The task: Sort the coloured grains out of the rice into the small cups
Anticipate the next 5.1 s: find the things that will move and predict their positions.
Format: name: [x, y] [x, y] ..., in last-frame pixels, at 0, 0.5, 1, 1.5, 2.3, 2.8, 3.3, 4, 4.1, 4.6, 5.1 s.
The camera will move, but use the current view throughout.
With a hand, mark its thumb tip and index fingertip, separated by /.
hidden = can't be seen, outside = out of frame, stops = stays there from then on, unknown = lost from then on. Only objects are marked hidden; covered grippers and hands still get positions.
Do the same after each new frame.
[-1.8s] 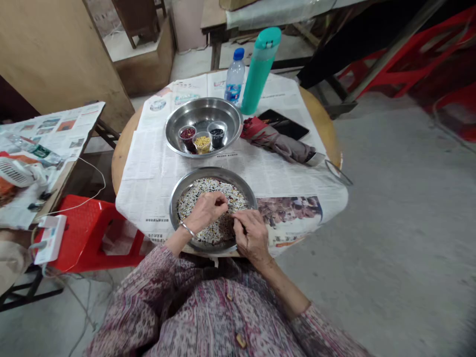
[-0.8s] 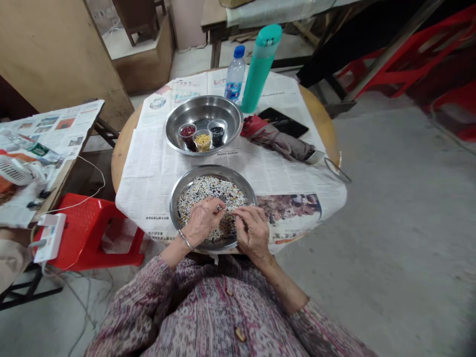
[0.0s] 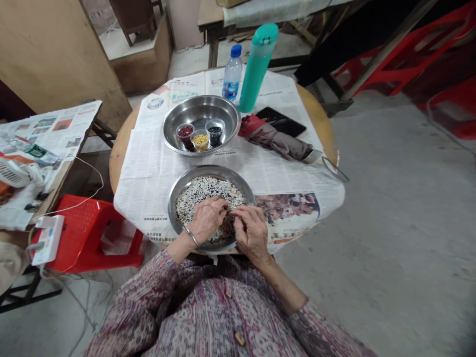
small handful of coloured grains: hidden hidden hidden hidden [211, 193] [211, 195] [193, 188] hidden hidden hidden hidden
left hand: [225, 209]/[229, 209] [223, 211]/[227, 211] [216, 196]/[219, 197] [220, 196]/[224, 197] [212, 184]/[215, 184] [216, 192]/[223, 182] [197, 183]/[202, 171] [195, 134]/[198, 123] [197, 134]/[202, 122] [181, 130]/[181, 121] [170, 117]/[175, 114]

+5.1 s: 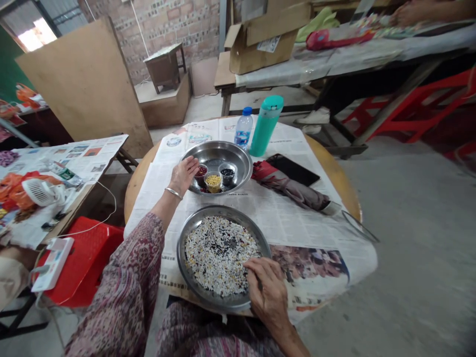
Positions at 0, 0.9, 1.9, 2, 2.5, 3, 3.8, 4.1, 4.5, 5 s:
left hand: [189, 159]/[194, 156] [198, 164]/[201, 157] [203, 237]/[210, 239] [203, 239]/[210, 239] [201, 237]/[208, 236] [206, 251]/[210, 246] [209, 239]/[215, 239] [217, 265]/[221, 263] [222, 265]/[226, 270] [230, 245]/[235, 243]

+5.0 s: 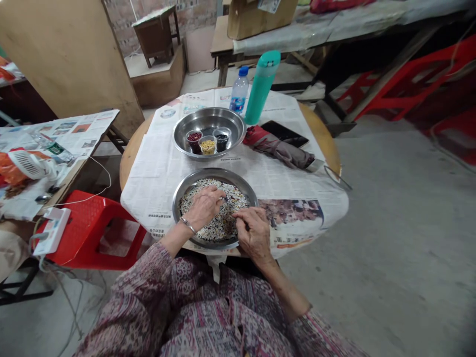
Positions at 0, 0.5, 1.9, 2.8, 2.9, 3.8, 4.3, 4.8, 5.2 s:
left hand: [221, 200]/[225, 199] [216, 198]/[219, 201] [218, 199]/[221, 201] [221, 198]/[224, 202] [221, 198]/[224, 201] [214, 189]/[217, 187] [213, 171]/[209, 169] [211, 173]/[210, 172] [203, 148]/[202, 148]

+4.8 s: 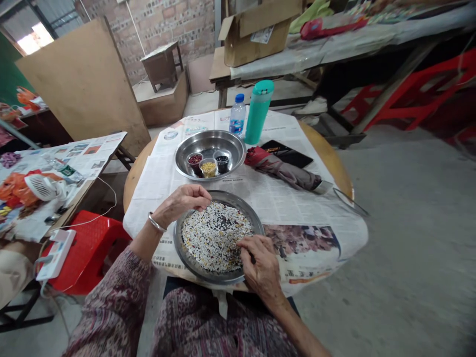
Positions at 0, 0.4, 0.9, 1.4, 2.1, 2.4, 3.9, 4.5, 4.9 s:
left hand: [211, 202]/[210, 200] [203, 175]/[202, 174] [211, 164]/[213, 163] [212, 183]/[214, 182] [183, 214]/[185, 210] [188, 210]/[189, 205] [188, 210]/[189, 209] stops
right hand: [245, 246]/[237, 247] [245, 247]/[238, 247] [245, 247]/[238, 246] [245, 247]/[237, 245] [245, 247]/[236, 248] [242, 248]/[236, 249] [216, 250]/[214, 249] [225, 230]/[223, 230] [212, 241]/[215, 240]

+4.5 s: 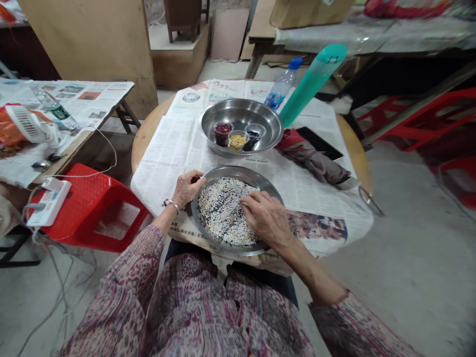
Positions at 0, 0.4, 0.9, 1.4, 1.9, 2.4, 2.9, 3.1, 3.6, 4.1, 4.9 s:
right hand: [244, 204]/[240, 204] [227, 213]/[229, 213] [226, 201]/[225, 198] [230, 197]/[226, 195] [231, 199]/[232, 203] [234, 198]/[230, 198] [230, 196]/[230, 200] [232, 195]/[231, 198] [231, 197]/[230, 199] [227, 193]/[224, 196] [224, 194]/[223, 198]

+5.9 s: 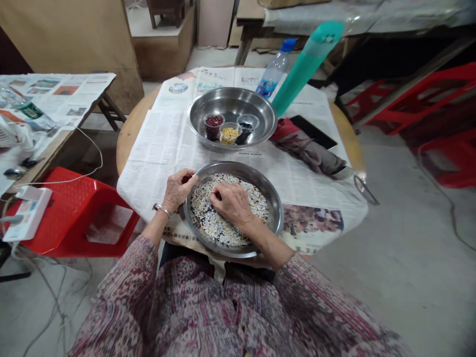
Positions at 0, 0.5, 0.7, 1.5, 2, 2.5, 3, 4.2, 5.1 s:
right hand: [214, 193]/[213, 197] [214, 195]/[213, 200] [217, 195]/[216, 199] [227, 191]/[227, 194] [224, 194]/[225, 197] [218, 194]/[214, 197] [212, 197]/[209, 199] [213, 202]/[211, 208] [215, 199]/[217, 200]

